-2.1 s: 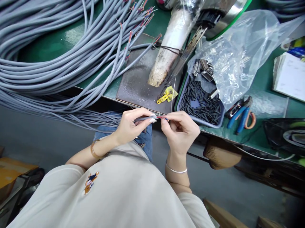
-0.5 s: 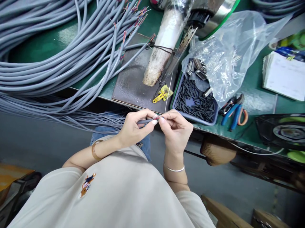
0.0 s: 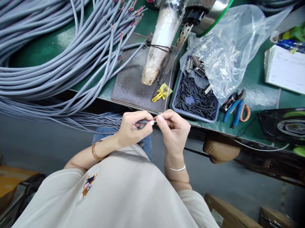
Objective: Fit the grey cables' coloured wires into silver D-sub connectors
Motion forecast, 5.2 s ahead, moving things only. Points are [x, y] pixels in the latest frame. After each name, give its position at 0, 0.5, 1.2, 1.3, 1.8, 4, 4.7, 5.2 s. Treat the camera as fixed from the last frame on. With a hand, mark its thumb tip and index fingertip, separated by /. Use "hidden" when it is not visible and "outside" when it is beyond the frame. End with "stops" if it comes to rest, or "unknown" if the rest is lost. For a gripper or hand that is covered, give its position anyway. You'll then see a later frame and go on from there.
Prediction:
grey cable with coloured wire ends: [143, 122] [140, 121] [142, 115] [142, 116] [138, 115] [157, 152] [138, 114] [141, 115]
silver D-sub connector: hidden hidden hidden hidden hidden hidden [223, 84] [182, 110]
thin silver solder wire: [167, 94] [167, 96] [167, 93] [166, 93] [169, 96] hidden hidden [181, 87]
left hand: [155, 122]/[151, 128] [158, 124]/[146, 127] [150, 114]/[143, 119] [152, 116]/[143, 120] [145, 113]/[136, 116] [163, 150]/[163, 160] [146, 115]/[138, 118] [150, 116]/[141, 119]
right hand: [155, 116]/[154, 122] [157, 116]/[156, 128] [158, 112]/[152, 114] [153, 114]/[150, 113] [180, 113]/[173, 113] unknown

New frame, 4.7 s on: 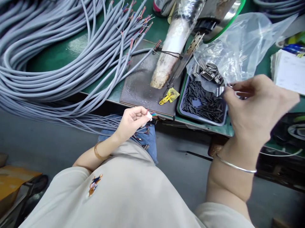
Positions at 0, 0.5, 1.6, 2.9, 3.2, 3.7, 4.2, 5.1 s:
grey cable with coloured wire ends: [147, 117] [150, 117] [141, 127] [154, 129] [153, 118] [154, 108] [156, 105] [155, 104]
silver D-sub connector: [231, 87] [192, 113] [148, 118] [163, 123] [169, 117] [163, 104] [165, 102] [165, 101]
thin silver solder wire: hidden [191, 91] hidden hidden [182, 91] hidden hidden hidden
left hand: [155, 117]/[146, 120] [159, 118]/[150, 122] [147, 130]/[140, 133] [162, 131]/[155, 132] [160, 120]/[154, 122] [160, 109]/[155, 113] [162, 105]/[156, 110] [161, 104]/[156, 109]
right hand: [221, 89]/[229, 91] [196, 115]/[205, 121] [151, 127]/[151, 127] [163, 124]/[170, 129] [174, 116]/[178, 122] [171, 112]/[171, 114] [170, 110]/[172, 114] [167, 109]/[169, 113]

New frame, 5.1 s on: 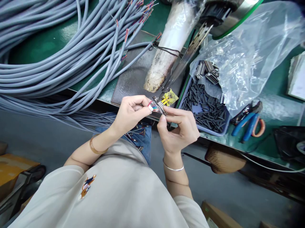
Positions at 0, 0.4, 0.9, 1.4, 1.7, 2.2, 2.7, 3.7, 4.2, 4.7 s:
grey cable with coloured wire ends: [147, 108] [148, 107] [147, 109] [147, 108] [147, 107] [147, 106] [147, 106] [146, 116] [147, 111] [147, 107]
silver D-sub connector: [159, 106] [159, 104] [157, 106] [157, 104] [157, 104] [156, 103] [157, 103] [154, 111] [155, 106] [155, 103]
left hand: [154, 109]/[148, 114] [153, 108]/[147, 114] [153, 111]/[148, 116] [152, 109]/[148, 113] [152, 108]/[147, 112] [153, 108]/[146, 113] [153, 107]/[146, 112] [155, 120]/[146, 122] [155, 115]/[148, 117] [153, 109]/[148, 114]

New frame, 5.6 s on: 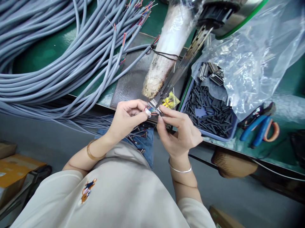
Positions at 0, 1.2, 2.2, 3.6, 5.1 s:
grey cable with coloured wire ends: [145, 111] [145, 118] [146, 110] [146, 110] [146, 115]
silver D-sub connector: [154, 107] [154, 113] [152, 106] [151, 105] [151, 110]
thin silver solder wire: [174, 98] [183, 100] [175, 97] [171, 100] [170, 102]
left hand: [151, 114]/[147, 119] [154, 123]/[144, 123] [156, 114]/[147, 114] [157, 112]/[146, 114] [163, 119]/[146, 120]
right hand: [157, 118]/[159, 121] [193, 135]/[211, 127] [158, 117]/[160, 121] [157, 117]/[158, 121] [156, 119]/[156, 123]

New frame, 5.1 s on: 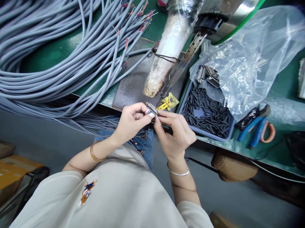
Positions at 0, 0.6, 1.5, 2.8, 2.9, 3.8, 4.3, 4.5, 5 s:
grey cable with coloured wire ends: [147, 114] [147, 121] [142, 125] [145, 119] [146, 118] [142, 112] [142, 111] [143, 111] [142, 113]
silver D-sub connector: [152, 110] [156, 118] [158, 126] [155, 113] [155, 112] [155, 105] [155, 105] [156, 104] [155, 107]
thin silver solder wire: [170, 102] [174, 101] [168, 114] [184, 109] [181, 104] [172, 98] [169, 101] stops
left hand: [164, 117]/[147, 119] [158, 125]/[149, 127] [151, 128]/[146, 126] [153, 122]/[145, 121] [153, 120]/[145, 119] [152, 111]/[146, 113] [155, 110]/[146, 112] [155, 109]/[147, 111] [154, 113]/[147, 115]
right hand: [156, 118]/[157, 122] [174, 122]/[176, 124] [171, 135]/[169, 136] [209, 137]/[213, 128] [200, 130]/[212, 125] [158, 117]/[158, 119] [158, 116]/[159, 119] [157, 115]/[157, 117] [158, 117]/[160, 119]

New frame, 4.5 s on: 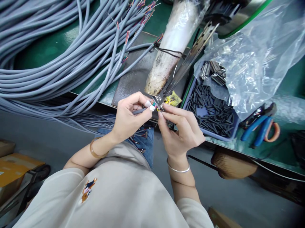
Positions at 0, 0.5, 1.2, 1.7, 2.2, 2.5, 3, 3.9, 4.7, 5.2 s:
grey cable with coloured wire ends: [143, 110] [143, 113] [143, 112] [146, 124] [144, 129] [140, 131] [136, 131] [143, 126] [144, 129] [144, 129]
silver D-sub connector: [158, 103] [157, 106] [158, 103] [162, 117] [169, 132] [168, 131] [155, 124] [162, 127] [160, 120] [161, 120]
short black heat-shrink sleeve: hidden hidden hidden hidden hidden hidden hidden [207, 106] [163, 128] [163, 130]
thin silver solder wire: [171, 100] [171, 102] [178, 96] [184, 91] [189, 108] [185, 107] [184, 115] hidden [176, 101] [175, 104]
left hand: [157, 108]/[148, 111] [155, 113]/[148, 114] [155, 110]/[148, 112] [157, 125]/[153, 126] [152, 135]/[152, 132] [152, 137]/[150, 133] [146, 135]/[140, 133] [154, 133]/[149, 133] stops
right hand: [159, 115]/[159, 116] [160, 116]/[162, 119] [158, 114]/[161, 115] [164, 121]/[167, 124] [165, 135]/[167, 139] [165, 133]/[168, 138] [165, 143]/[166, 137] [202, 103]/[207, 108] [169, 128]/[165, 128] [170, 129]/[165, 131]

